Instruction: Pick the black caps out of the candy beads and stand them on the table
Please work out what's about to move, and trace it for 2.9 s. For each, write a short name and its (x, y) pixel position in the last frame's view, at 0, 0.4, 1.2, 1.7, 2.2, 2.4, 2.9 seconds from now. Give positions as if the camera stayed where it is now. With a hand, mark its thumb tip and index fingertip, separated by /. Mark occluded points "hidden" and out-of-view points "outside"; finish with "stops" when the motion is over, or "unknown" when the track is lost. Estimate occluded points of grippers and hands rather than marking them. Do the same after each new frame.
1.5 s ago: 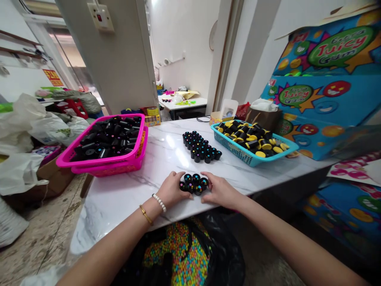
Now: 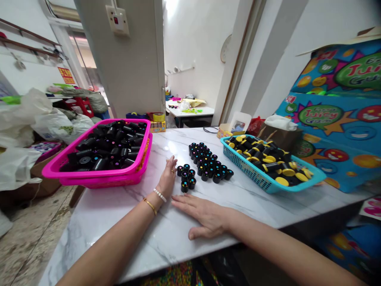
bunch of black caps: (186, 176) (187, 172) (181, 159) (178, 157) (182, 155) stops
left hand: (167, 160)/(174, 155) (169, 152)/(179, 154) (159, 146)/(171, 149) (168, 145)/(171, 145) (163, 145)/(168, 146) (162, 145)/(169, 148) (161, 145)/(170, 149)
right hand: (189, 241)/(171, 203) (189, 217)/(172, 193) (168, 177)/(167, 165) (164, 170)/(163, 165) (168, 164)/(170, 155) (168, 161)/(176, 150) (174, 185)/(174, 172)

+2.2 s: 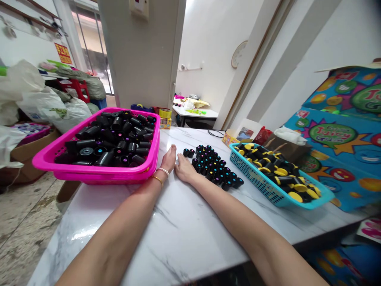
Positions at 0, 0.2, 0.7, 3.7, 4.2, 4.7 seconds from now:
left hand: (173, 144)/(175, 145) (172, 144)/(176, 147) (171, 144)/(177, 148) (190, 187)/(178, 172) unknown
right hand: (175, 164)/(176, 155) (174, 161)/(183, 151) (182, 189)/(182, 174) (185, 228)/(178, 214) unknown

